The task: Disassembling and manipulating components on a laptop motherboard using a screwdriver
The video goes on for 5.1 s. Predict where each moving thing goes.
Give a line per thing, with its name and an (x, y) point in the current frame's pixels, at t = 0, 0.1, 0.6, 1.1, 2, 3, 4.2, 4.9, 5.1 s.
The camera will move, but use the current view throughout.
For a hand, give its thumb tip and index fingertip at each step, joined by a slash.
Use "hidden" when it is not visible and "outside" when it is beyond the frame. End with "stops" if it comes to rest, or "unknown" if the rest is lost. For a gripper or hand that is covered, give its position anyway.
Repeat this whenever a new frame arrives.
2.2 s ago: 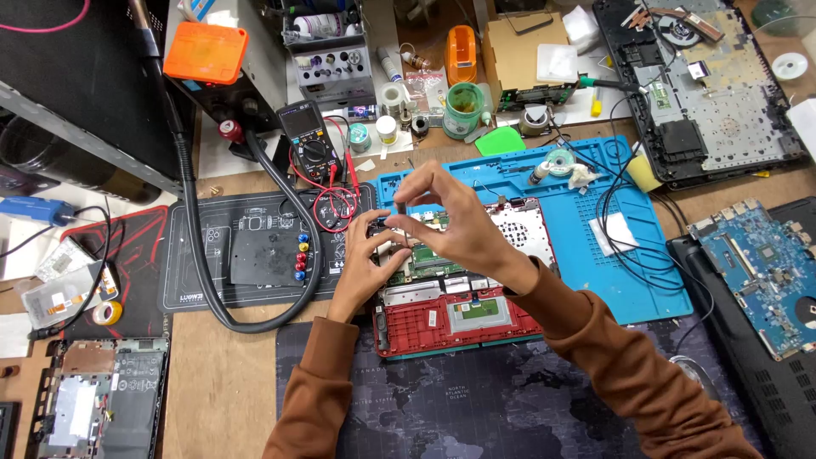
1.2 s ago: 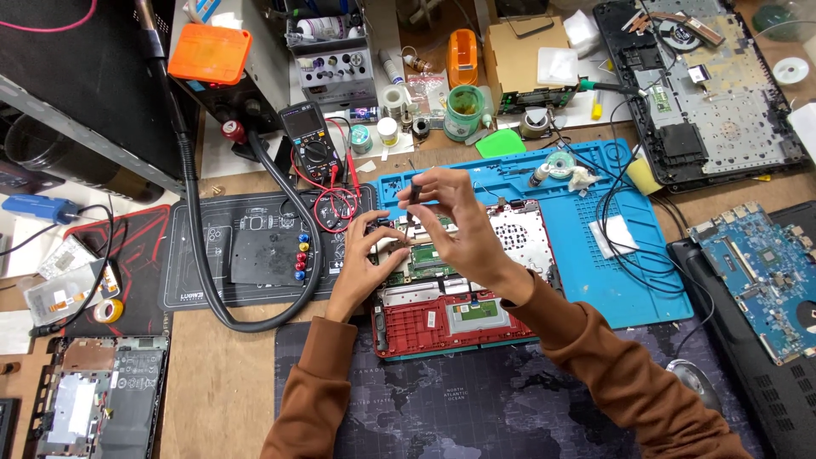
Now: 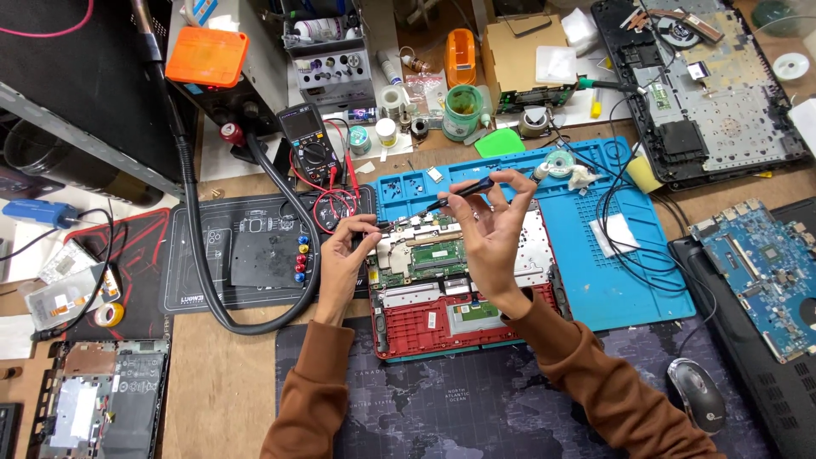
dark blue-handled precision screwdriver: (446, 200) (446, 199) (471, 187) (595, 123) (624, 113) (623, 114) (565, 140) (497, 171) (495, 173)
left hand: (380, 235)/(377, 230) (380, 235)/(376, 231) (381, 234)/(379, 230) (430, 187)/(426, 191) (455, 173)/(450, 173) (453, 166)/(456, 154) (419, 193)/(433, 194) (394, 222)/(403, 216) (392, 223)/(400, 216)
right hand: (454, 196)/(491, 171) (456, 195)/(494, 172) (477, 182)/(516, 161) (623, 115)/(683, 113) (652, 107)/(715, 100) (649, 106)/(712, 99) (580, 132)/(638, 119) (507, 162)/(554, 132) (506, 165)/(550, 132)

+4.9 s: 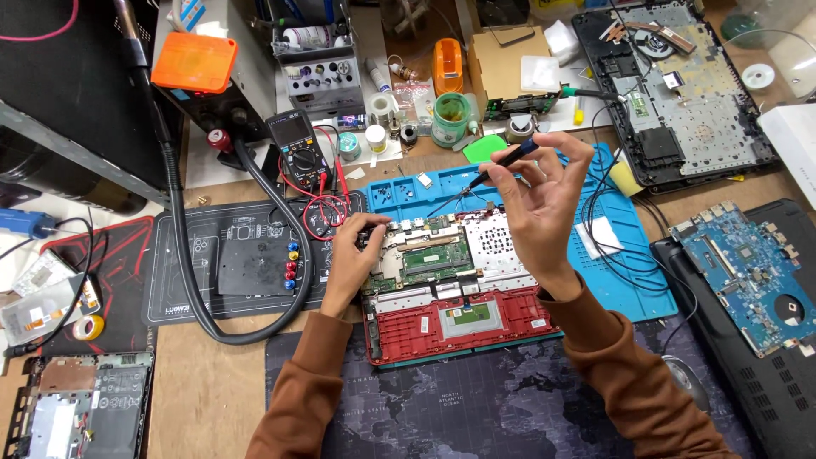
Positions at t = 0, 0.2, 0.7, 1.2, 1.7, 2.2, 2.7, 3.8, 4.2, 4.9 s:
dark blue-handled precision screwdriver: (486, 175) (484, 177) (475, 183) (467, 188) (447, 200) (441, 201) (445, 199) (443, 200) (440, 200) (434, 201)
left hand: (383, 228)/(392, 221) (381, 228)/(389, 221) (380, 229)/(389, 223) (388, 233)/(393, 225) (395, 240)/(399, 230) stops
right hand: (495, 166)/(540, 137) (494, 169)/(536, 137) (483, 176)/(523, 140) (472, 180)/(509, 146) (447, 197)/(466, 169) (440, 200)/(454, 174) (440, 199)/(456, 173) (443, 197)/(460, 170) (439, 196)/(454, 168) (426, 196)/(441, 176)

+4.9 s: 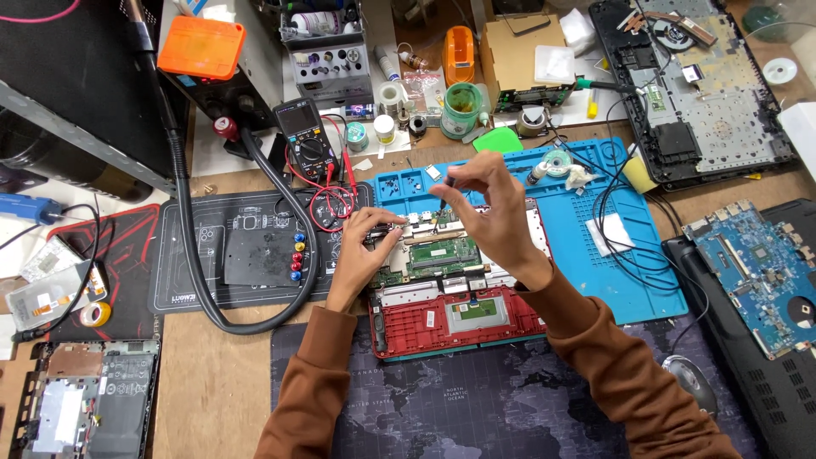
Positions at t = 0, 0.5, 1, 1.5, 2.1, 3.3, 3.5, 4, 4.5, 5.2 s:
dark blue-handled precision screwdriver: (445, 195) (441, 199) (442, 199) (445, 197) (446, 197) (517, 166) (524, 167) (550, 167) (588, 155) (628, 141)
left hand: (402, 233)/(406, 223) (408, 231)/(410, 227) (431, 233)/(432, 227) (432, 232)/(432, 231) (432, 233)/(431, 230) (435, 216)/(434, 213) (436, 210)/(431, 207) (449, 204)/(443, 198) (467, 192)/(457, 191) (467, 171)/(465, 169)
right hand: (437, 189)/(453, 169) (432, 198)/(444, 178) (439, 196)/(441, 177) (441, 197)/(449, 176) (443, 197)/(448, 176) (542, 156)/(583, 129) (559, 154)/(603, 131) (586, 160)/(620, 151) (636, 146)/(682, 138) (671, 134)/(719, 129)

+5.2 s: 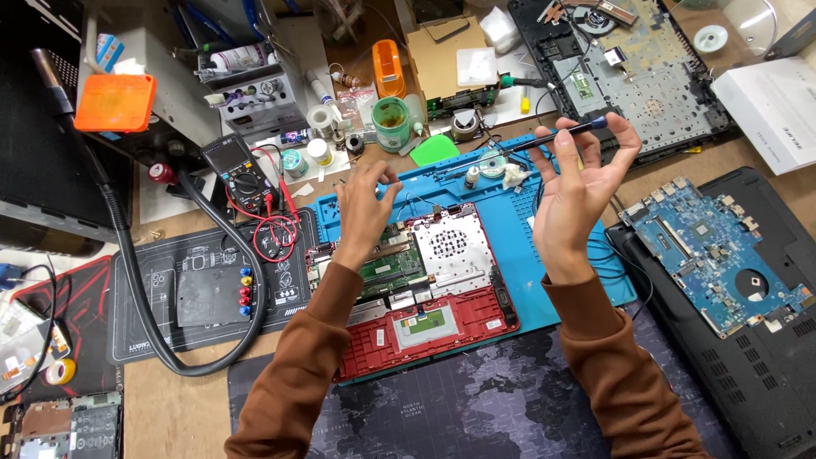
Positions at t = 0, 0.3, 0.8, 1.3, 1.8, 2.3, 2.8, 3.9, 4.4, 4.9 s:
dark blue-handled precision screwdriver: (530, 143) (536, 141) (540, 140) (541, 138) (536, 140) (535, 140) (538, 139) (537, 141) (520, 149) (504, 164)
left hand: (400, 186)/(396, 184) (394, 179)/(388, 180) (395, 184)/(400, 178) (376, 186)/(386, 184) (389, 185)/(391, 182) (397, 194)/(404, 189) (398, 192)/(399, 192) (394, 188)/(400, 184) (382, 190)/(384, 187) (329, 227)/(326, 230)
right hand: (568, 132)/(612, 120) (572, 130)/(618, 118) (575, 129)/(619, 115) (579, 128)/(625, 114) (571, 130)/(615, 115) (574, 130)/(616, 116) (574, 130)/(617, 114) (575, 131)/(618, 116) (550, 138)/(592, 125) (522, 150)/(558, 127)

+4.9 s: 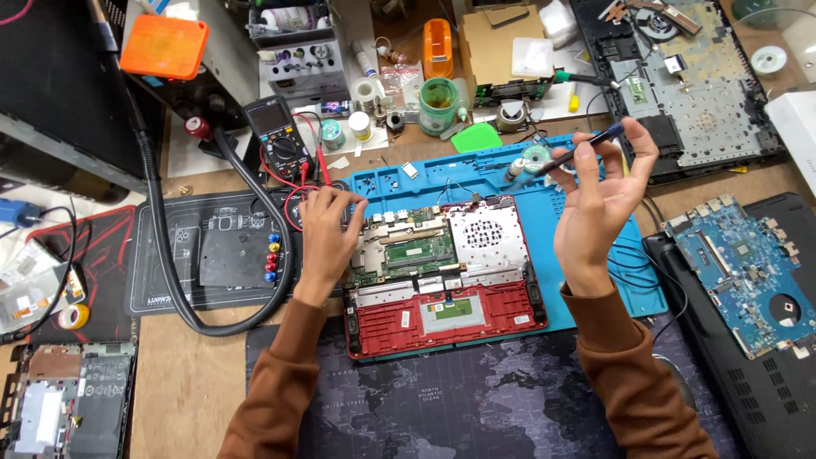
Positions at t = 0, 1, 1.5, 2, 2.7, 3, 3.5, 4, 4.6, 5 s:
dark blue-handled precision screwdriver: (565, 157) (456, 211) (455, 208) (456, 205) (463, 208) (454, 201) (466, 197) (407, 219) (345, 233) (337, 224)
silver metal heatsink plate: (391, 237) (390, 238) (389, 237) (387, 237) (389, 239) (397, 228) (408, 223) (359, 232) (249, 256) (231, 238)
left hand: (365, 202)/(362, 205) (366, 259)/(363, 234) (365, 259)/(365, 235) (363, 259)/(360, 230) (385, 268)/(368, 225) (384, 260)/(385, 212) (396, 236)/(398, 210) (356, 254)/(342, 228) (260, 267)/(243, 270) (241, 253)/(223, 257)
right hand: (588, 144)/(629, 125) (444, 237)/(446, 218) (441, 237)/(447, 220) (441, 234)/(447, 214) (432, 234)/(443, 216) (437, 229)/(441, 214) (446, 224)/(450, 208) (391, 237)/(374, 209) (336, 252)/(326, 233) (333, 242)/(314, 222)

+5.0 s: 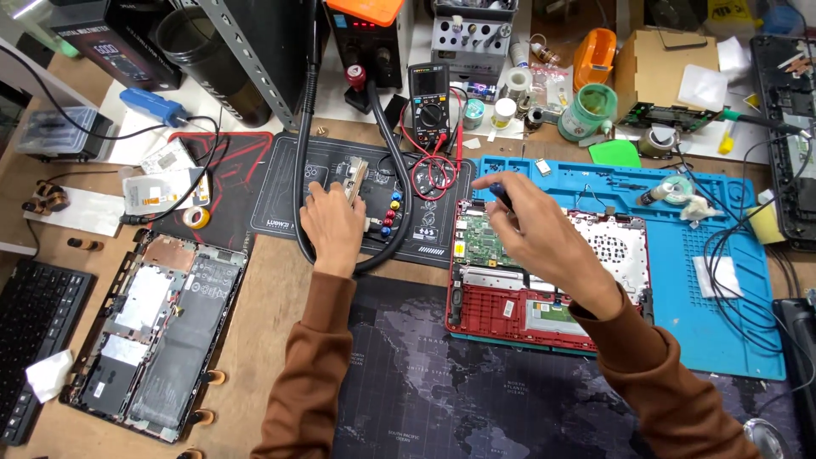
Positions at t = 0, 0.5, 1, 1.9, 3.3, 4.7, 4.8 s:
dark blue-handled precision screwdriver: (500, 195) (494, 193) (539, 201) (628, 192) (588, 208) (580, 201) (579, 203)
left hand: (356, 203)/(341, 201) (357, 200)/(339, 193) (438, 191)/(430, 180) (481, 197)/(486, 188) (560, 218)/(555, 202) (557, 216)/(559, 211) (557, 215)/(559, 211)
right hand: (492, 211)/(473, 187) (482, 199)/(464, 169) (520, 208)/(506, 174) (612, 189)/(607, 157) (585, 217)/(582, 200) (582, 209)/(576, 207) (581, 211)/(574, 210)

